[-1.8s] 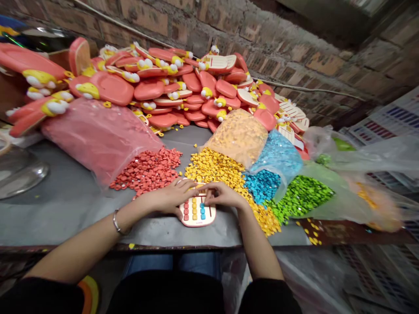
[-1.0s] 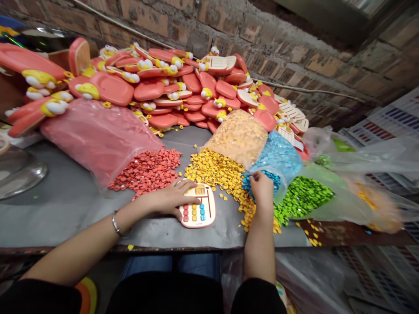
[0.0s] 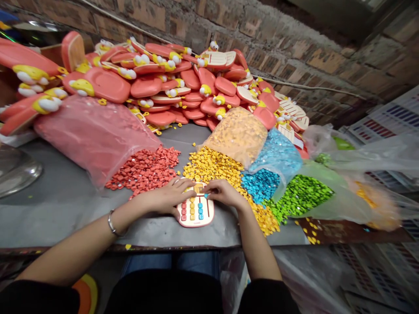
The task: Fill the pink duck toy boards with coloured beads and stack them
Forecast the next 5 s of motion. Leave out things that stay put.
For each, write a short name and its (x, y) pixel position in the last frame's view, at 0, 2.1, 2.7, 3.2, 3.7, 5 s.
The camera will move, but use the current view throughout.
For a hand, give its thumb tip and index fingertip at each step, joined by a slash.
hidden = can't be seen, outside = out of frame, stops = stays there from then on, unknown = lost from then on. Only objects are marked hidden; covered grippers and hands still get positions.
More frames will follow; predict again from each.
blue bead: (206, 196) (198, 203) stops
handful of green beads: hidden (244, 200) (221, 196) (217, 197) stops
right hand: (205, 197)/(202, 195) (236, 194)/(232, 195) (229, 193)/(224, 187) (219, 192)/(213, 188) (208, 197)/(204, 198) (211, 209)/(203, 200)

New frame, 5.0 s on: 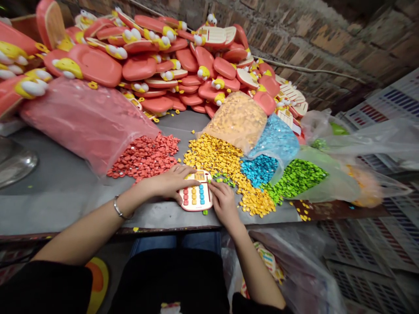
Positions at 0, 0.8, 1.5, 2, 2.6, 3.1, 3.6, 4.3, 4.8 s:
right hand: (213, 193)/(205, 185) (209, 190)/(203, 178) (214, 205)/(210, 205) (208, 173)/(208, 176) (220, 190)/(215, 190) (208, 175)/(205, 177) (206, 176)/(204, 175) (206, 185)/(203, 175) (224, 180)/(219, 179)

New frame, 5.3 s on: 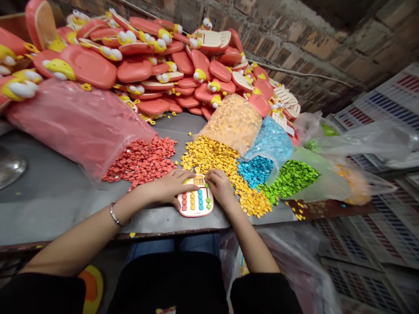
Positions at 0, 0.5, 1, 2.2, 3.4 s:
right hand: (206, 179)/(204, 182) (224, 182)/(221, 184) (222, 185)/(219, 188) (206, 178)/(205, 180) (204, 177)/(207, 179)

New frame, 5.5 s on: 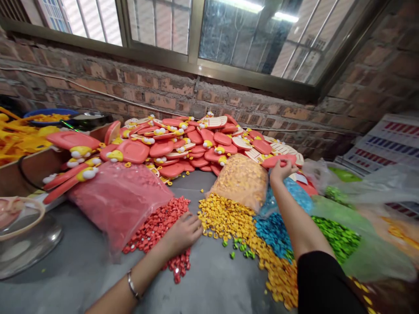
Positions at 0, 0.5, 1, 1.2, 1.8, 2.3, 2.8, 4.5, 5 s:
pink duck toy board: (279, 160) (224, 300) (217, 281) (213, 283) (211, 285) (213, 283) (214, 281) (218, 280) (218, 280)
red bead: hidden hidden hidden hidden hidden (190, 231) hidden (208, 304) (208, 304)
left hand: (199, 230)/(201, 230) (193, 225)/(194, 226) (188, 222)/(191, 223) (187, 221)/(190, 221) (185, 217)/(188, 219) (186, 216)/(187, 217) (199, 275)/(206, 259) unknown
right hand: (279, 161)/(281, 160) outside (227, 289)/(220, 279) (207, 289)/(208, 261) (202, 271)/(198, 265) (190, 238)/(188, 238) (223, 249)/(218, 251) (168, 233)/(165, 222) (187, 213)/(190, 214)

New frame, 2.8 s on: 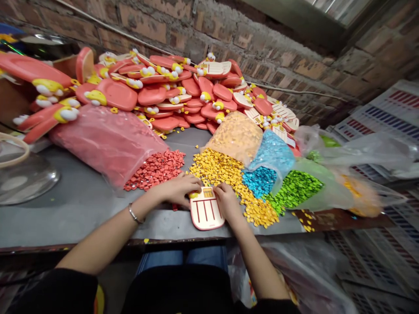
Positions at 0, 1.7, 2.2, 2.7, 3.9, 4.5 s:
red bead: hidden hidden (185, 163) (226, 186) (219, 194) (218, 194)
right hand: (214, 190)/(210, 192) (166, 177)/(163, 168) (184, 161)/(187, 162) (228, 173)/(226, 182) (219, 197)/(220, 201) (218, 199)/(217, 199)

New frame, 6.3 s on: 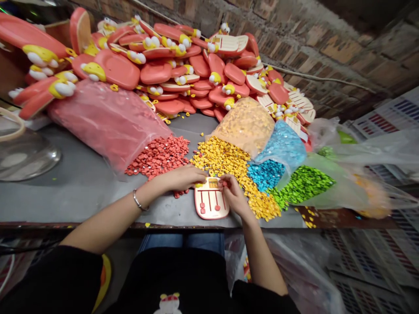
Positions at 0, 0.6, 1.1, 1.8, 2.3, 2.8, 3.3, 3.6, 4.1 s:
right hand: (223, 184)/(220, 180) (221, 182)/(219, 184) (222, 186)/(220, 190) (201, 193)/(199, 198) (227, 184)/(224, 182) (221, 183)/(219, 186) (202, 192)/(202, 193) (212, 206)/(210, 203) (207, 158)/(204, 156)

